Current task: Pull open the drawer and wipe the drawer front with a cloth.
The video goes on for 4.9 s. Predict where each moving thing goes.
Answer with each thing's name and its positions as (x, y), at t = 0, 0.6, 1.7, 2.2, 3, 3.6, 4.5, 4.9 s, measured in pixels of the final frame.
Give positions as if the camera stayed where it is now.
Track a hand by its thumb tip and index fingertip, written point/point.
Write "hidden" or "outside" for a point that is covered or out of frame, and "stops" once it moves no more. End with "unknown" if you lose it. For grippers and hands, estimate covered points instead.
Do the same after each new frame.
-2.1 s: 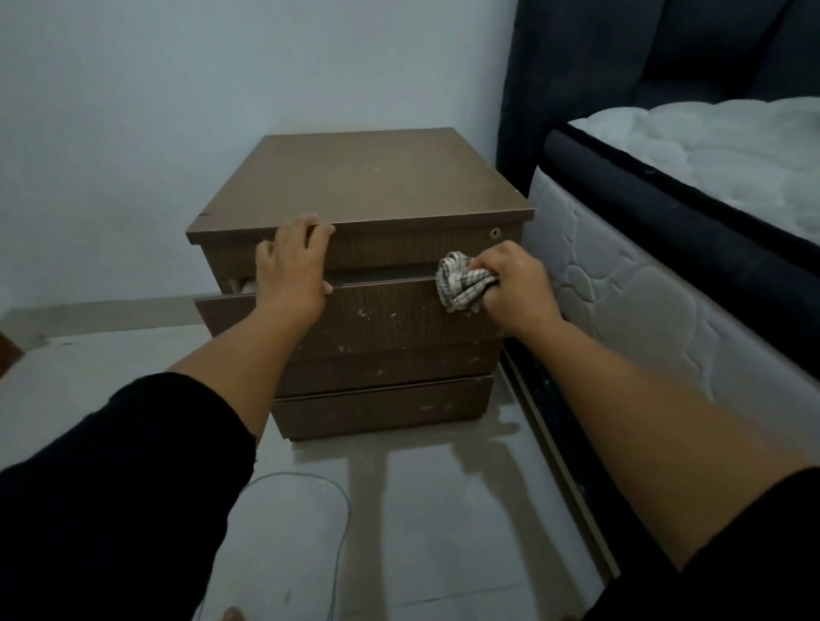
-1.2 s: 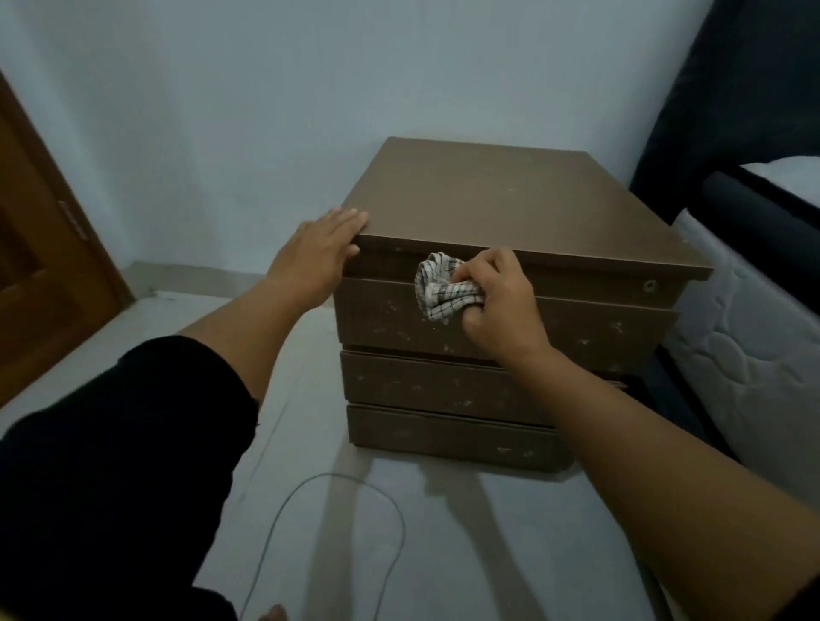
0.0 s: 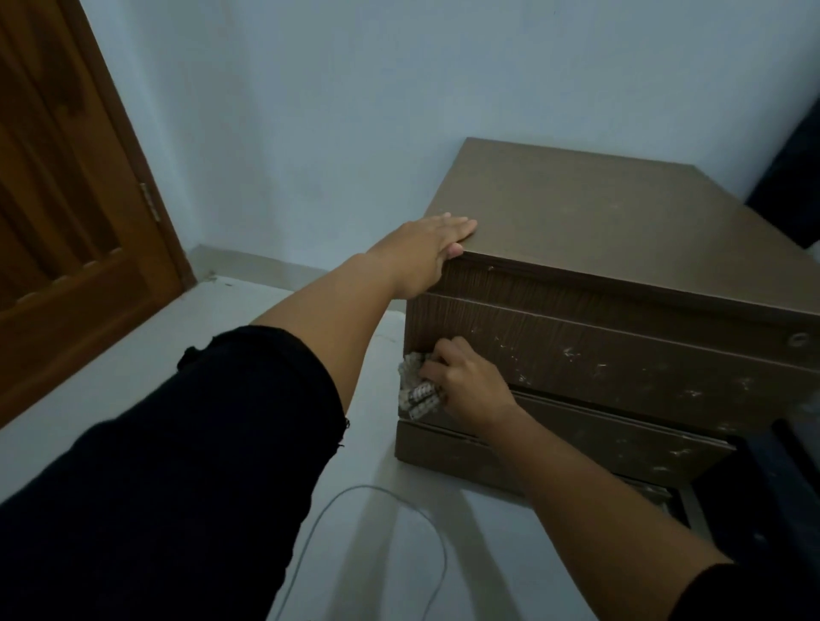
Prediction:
checkered cloth: (418, 387) (463, 309) (475, 388) (509, 387) (552, 365) (531, 417) (580, 422) (596, 416)
left hand: (454, 242)/(469, 216) (454, 241)/(470, 214) (451, 243)/(468, 216) (532, 260)/(553, 224) (582, 270)/(607, 239) (600, 275)/(634, 242) (641, 283)/(670, 245) (632, 284)/(663, 246)
right hand: (444, 392)/(437, 377) (501, 310)/(489, 308) (501, 411)/(498, 385) (537, 417)/(539, 402) (580, 397)/(582, 373) (556, 405)/(550, 395) (607, 453)/(610, 436) (626, 425)/(620, 404)

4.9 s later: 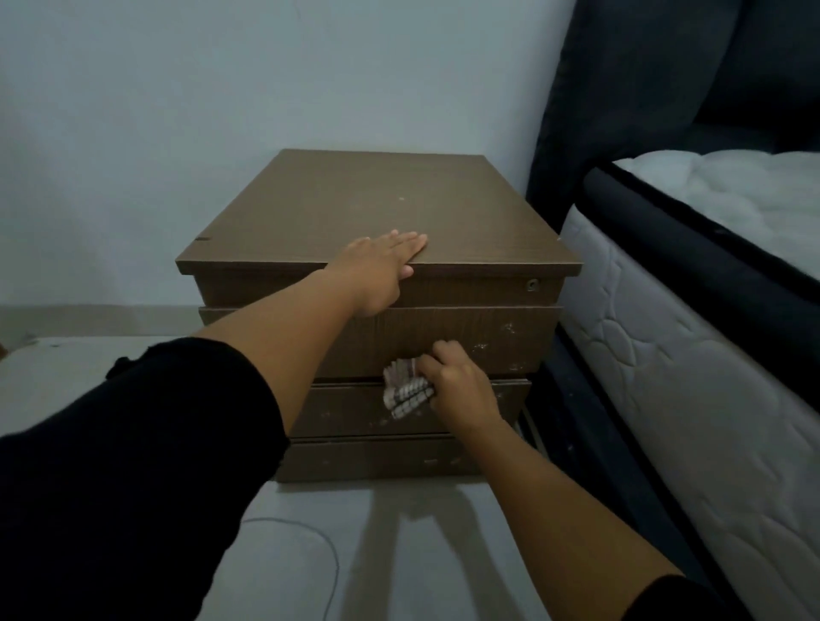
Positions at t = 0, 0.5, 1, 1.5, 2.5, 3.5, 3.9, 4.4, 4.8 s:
checkered cloth: (407, 388) (460, 379) (460, 388) (510, 361) (468, 411) (420, 461) (356, 398) (240, 426) (299, 428)
brown wooden drawer: (382, 410) (382, 410) (382, 410) (382, 410) (382, 410) (379, 440) (370, 451) (377, 450) (388, 447)
left hand: (403, 265)/(423, 229) (425, 262)/(434, 229) (424, 260)/(432, 229) (423, 260)/(434, 228) (414, 281)/(430, 245) (328, 445)/(332, 392) (262, 444)/(252, 387) (222, 457)/(201, 389) (256, 454)/(268, 404)
right hand: (432, 389)/(425, 372) (488, 369)/(478, 355) (490, 408)/(482, 385) (539, 356)/(526, 336) (498, 412)/(479, 379) (438, 445)/(418, 399) (385, 390)/(364, 386) (258, 432)/(243, 410) (324, 423)/(304, 407)

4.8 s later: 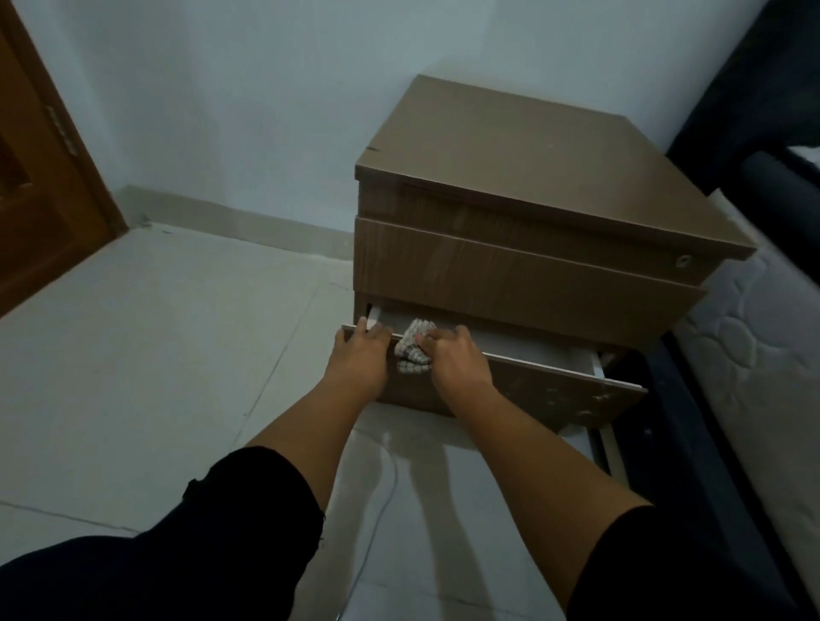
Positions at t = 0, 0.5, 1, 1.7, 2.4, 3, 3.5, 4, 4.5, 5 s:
checkered cloth: (414, 347) (565, 377) (625, 390) (567, 367) (560, 351) (433, 348) (375, 332) (383, 338) (388, 374) (399, 326)
brown wooden drawer: (493, 384) (488, 386) (494, 386) (493, 383) (493, 354) stops
left hand: (373, 360)/(385, 320) (464, 385)/(485, 344) (473, 393)/(497, 350) (474, 399)/(496, 348) (481, 382)/(486, 325) (350, 342)/(351, 305) (353, 320)/(359, 291) (360, 325)/(367, 290) (344, 326)/(367, 287) (361, 331)/(380, 292)
right hand: (440, 348)/(419, 330) (594, 390)/(575, 362) (638, 410)/(636, 392) (581, 388)/(580, 358) (574, 375)/(576, 345) (444, 325)/(430, 339) (366, 327)/(378, 327) (360, 334)/(374, 339) (394, 359)/(405, 371) (394, 322)/(402, 325)

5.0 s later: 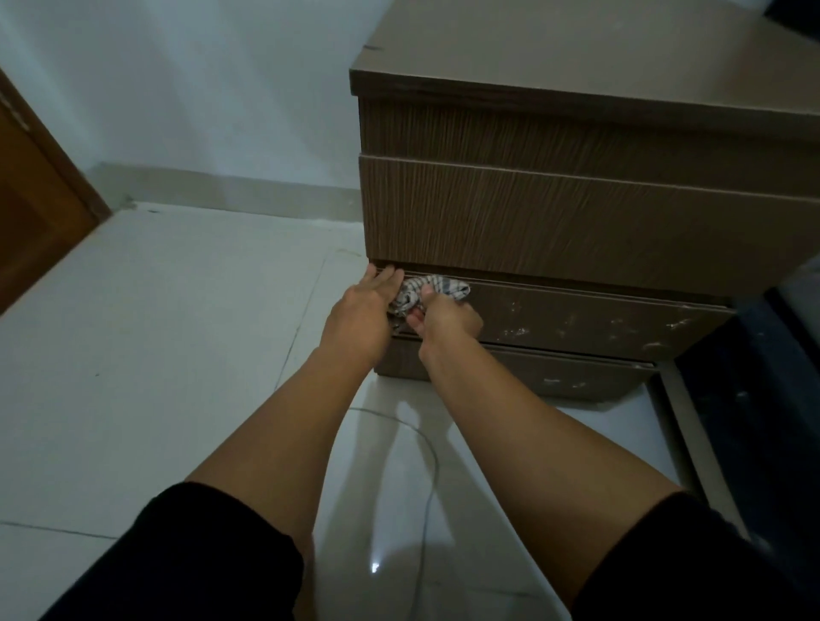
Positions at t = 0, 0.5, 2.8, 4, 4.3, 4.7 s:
checkered cloth: (423, 294) (414, 350) (495, 359) (535, 365) (600, 321) (574, 350)
left hand: (378, 307)/(396, 255) (366, 312)/(396, 256) (467, 308)/(494, 261) (513, 314)/(537, 267) (546, 322)/(580, 274) (583, 318)/(601, 278)
right hand: (417, 291)/(426, 293) (424, 344)/(427, 344) (507, 353)/(508, 363) (558, 361)/(553, 365) (614, 314)/(622, 324) (599, 342)/(594, 357)

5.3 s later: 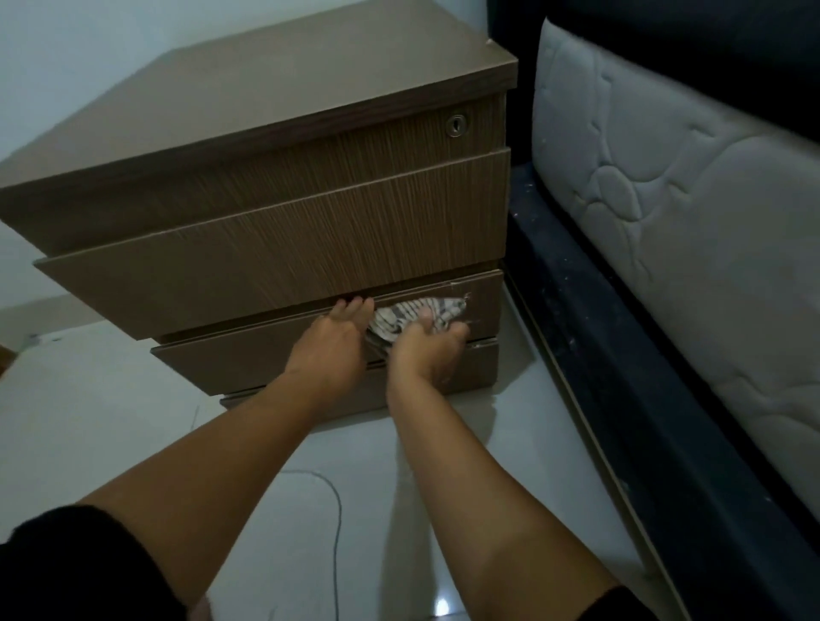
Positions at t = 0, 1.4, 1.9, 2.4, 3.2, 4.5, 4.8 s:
checkered cloth: (413, 316) (454, 297) (471, 328) (461, 358) (371, 440) (287, 434) (212, 419)
brown wooden drawer: (365, 389) (365, 389) (365, 389) (365, 389) (365, 387) (358, 427) (348, 424)
left hand: (350, 339)/(371, 285) (391, 323)/(411, 273) (396, 318)/(412, 273) (396, 318)/(414, 271) (301, 432)/(318, 381) (227, 457)/(214, 419) (221, 444)/(199, 409)
right hand: (430, 311)/(439, 320) (465, 292)/(471, 296) (497, 319)/(508, 321) (486, 353)/(488, 359) (352, 408)/(375, 368) (273, 405)/(274, 391) (216, 420)/(214, 413)

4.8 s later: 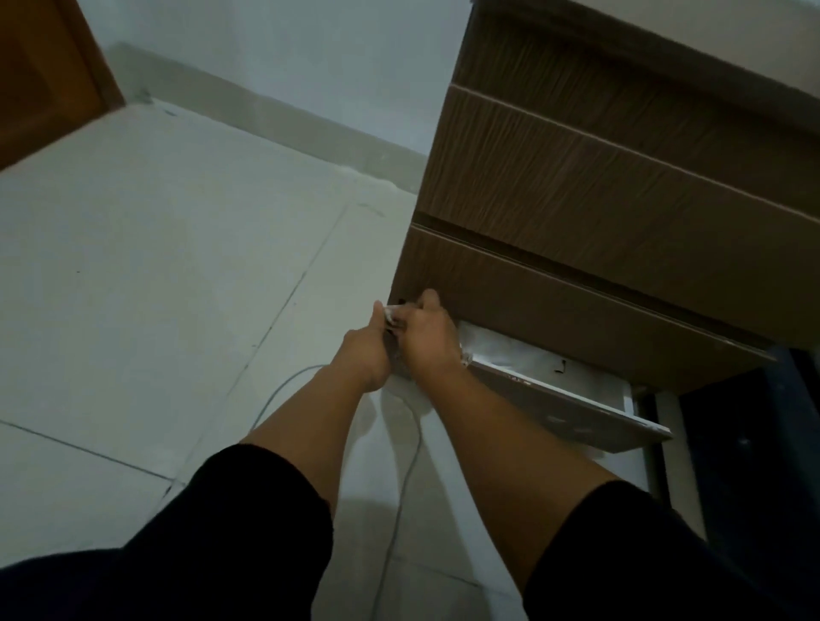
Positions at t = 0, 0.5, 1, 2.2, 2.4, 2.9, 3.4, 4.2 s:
checkered cloth: (395, 316) (407, 327) (514, 367) (668, 473) (621, 487) (604, 447) (600, 424) (439, 366)
brown wooden drawer: (519, 397) (520, 401) (515, 396) (538, 406) (539, 407) (533, 387) (527, 369) (530, 372)
left hand: (387, 343)/(373, 296) (376, 372)/(388, 315) (442, 397)/(460, 345) (524, 435)/(527, 377) (530, 432)/(524, 380) (521, 425)/(523, 374) (516, 407)/(518, 359) (441, 281)/(464, 221)
right hand: (404, 322)/(394, 310) (407, 343)/(397, 319) (518, 384)/(505, 358) (685, 469)/(700, 467) (667, 452)/(662, 461) (633, 425)/(632, 410) (624, 404)/(629, 391) (445, 351)/(442, 362)

